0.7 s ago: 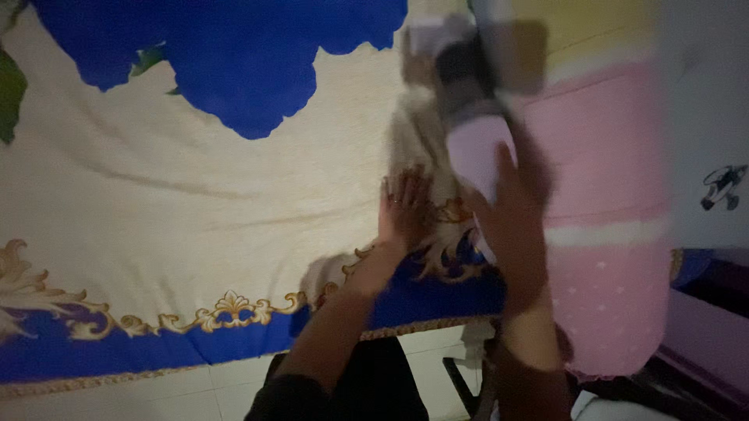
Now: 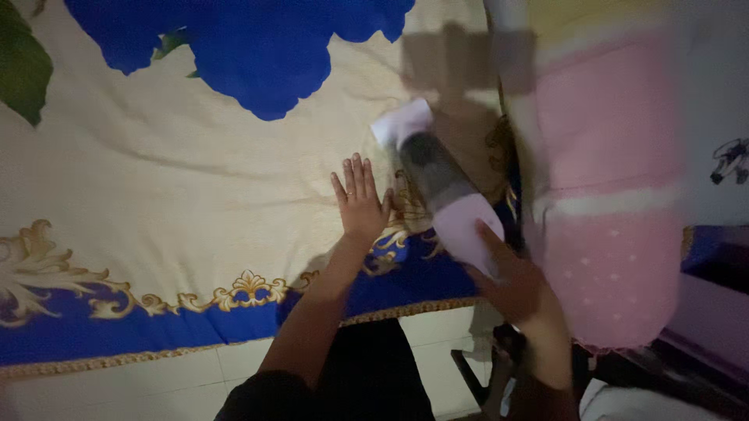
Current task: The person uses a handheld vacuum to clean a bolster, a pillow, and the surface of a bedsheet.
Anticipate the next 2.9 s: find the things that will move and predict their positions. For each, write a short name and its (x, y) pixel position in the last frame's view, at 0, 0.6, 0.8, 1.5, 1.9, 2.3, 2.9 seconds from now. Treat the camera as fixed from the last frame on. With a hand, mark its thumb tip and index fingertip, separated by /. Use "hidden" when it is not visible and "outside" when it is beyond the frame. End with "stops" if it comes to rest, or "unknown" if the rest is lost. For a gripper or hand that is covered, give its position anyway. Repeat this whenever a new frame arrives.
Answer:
lilac handheld vacuum: (447, 193) (458, 212) (458, 223) (412, 238) (314, 176) outside outside
left hand: (389, 191)/(364, 159) (384, 188)/(365, 163) (377, 192)/(361, 167) (327, 234)/(312, 209) (289, 173)/(263, 143) (251, 71)/(225, 36) outside
right hand: (474, 273)/(486, 225) (476, 288)/(485, 248) (485, 297)/(491, 250) (433, 298)/(437, 254) (327, 251)/(341, 203) (237, 64)/(253, 6) outside

